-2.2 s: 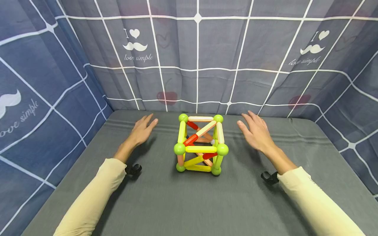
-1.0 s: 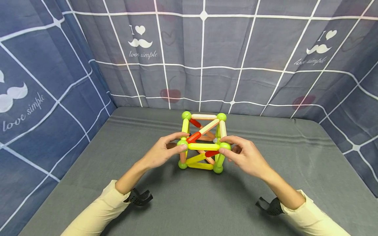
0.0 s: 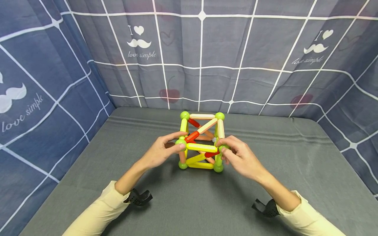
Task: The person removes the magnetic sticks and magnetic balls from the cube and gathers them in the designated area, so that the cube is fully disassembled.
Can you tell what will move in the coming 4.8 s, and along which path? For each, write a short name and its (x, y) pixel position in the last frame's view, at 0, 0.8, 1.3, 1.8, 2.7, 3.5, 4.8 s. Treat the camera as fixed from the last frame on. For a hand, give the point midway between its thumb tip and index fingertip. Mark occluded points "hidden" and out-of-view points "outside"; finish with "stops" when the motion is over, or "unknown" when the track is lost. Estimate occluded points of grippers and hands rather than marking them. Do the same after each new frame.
green magnetic ball: (223, 149) (235, 147) (245, 145) (254, 149) (253, 159) (253, 159) (248, 140)
short red magnetic stick: (212, 154) (221, 147) (230, 144) (244, 146) (246, 154) (246, 159) (247, 158)
right hand: (218, 149) (229, 145) (239, 144) (248, 148) (248, 160) (249, 159) (247, 140)

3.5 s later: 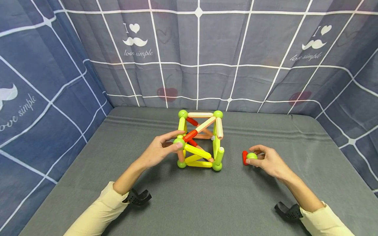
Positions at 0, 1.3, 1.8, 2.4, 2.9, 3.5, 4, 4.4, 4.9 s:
green magnetic ball: (252, 157) (246, 138) stops
long peach magnetic stick: (220, 128) (220, 128) (220, 128) (219, 129) (221, 130) (227, 134) (243, 159) (252, 181) (252, 185)
right hand: (248, 157) (245, 138) (237, 127) (215, 123) (217, 125) (224, 129) (239, 153) (247, 174) (246, 181)

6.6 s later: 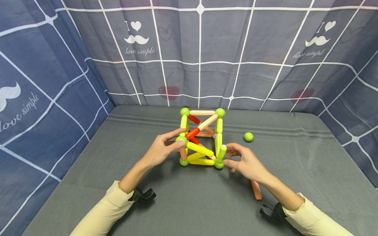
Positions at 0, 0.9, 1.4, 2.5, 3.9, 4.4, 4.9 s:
long light green magnetic stick: (222, 154) (222, 152) (226, 153) (252, 166) (263, 184) (263, 188) (263, 188)
right hand: (222, 158) (217, 156) (221, 158) (248, 159) (260, 176) (259, 176) (247, 165)

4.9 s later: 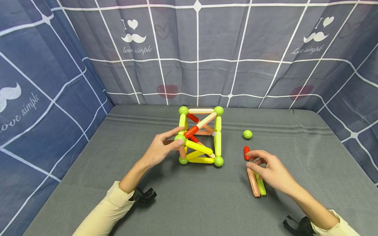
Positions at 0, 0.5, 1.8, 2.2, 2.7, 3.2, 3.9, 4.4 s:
long yellow magnetic stick: (199, 147) (199, 147) (199, 149) (200, 152) (209, 155) (228, 154) (243, 161) (262, 168)
right hand: (246, 162) (215, 157) (201, 154) (201, 157) (211, 161) (225, 155) (239, 158) (257, 162)

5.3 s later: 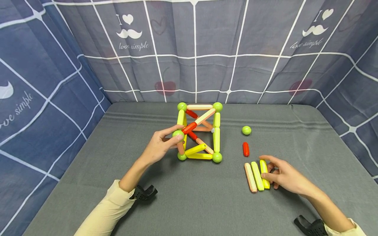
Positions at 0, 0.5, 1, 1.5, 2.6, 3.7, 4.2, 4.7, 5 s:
long yellow magnetic stick: (196, 149) (196, 149) (196, 149) (196, 149) (201, 148) (258, 161) (269, 173) stops
right hand: (259, 167) (259, 167) (251, 160) (206, 152) (208, 148) (258, 150) (266, 162) stops

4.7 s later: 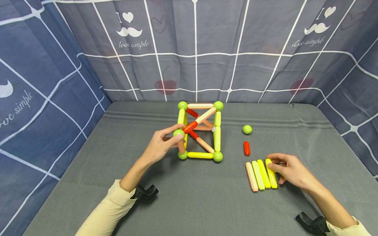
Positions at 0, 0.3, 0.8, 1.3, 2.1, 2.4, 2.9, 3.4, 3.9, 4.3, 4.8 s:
long yellow magnetic stick: (272, 174) (270, 174) (265, 167) stops
short red magnetic stick: (190, 127) (190, 127) (190, 127) (190, 127) (190, 128) (191, 129) (193, 132) (193, 131) (192, 137) (198, 140) (213, 144)
right hand: (267, 163) (266, 163) (254, 151) (205, 139) (185, 129) (187, 130) (189, 134) (192, 131) (191, 139) (195, 141) (213, 146)

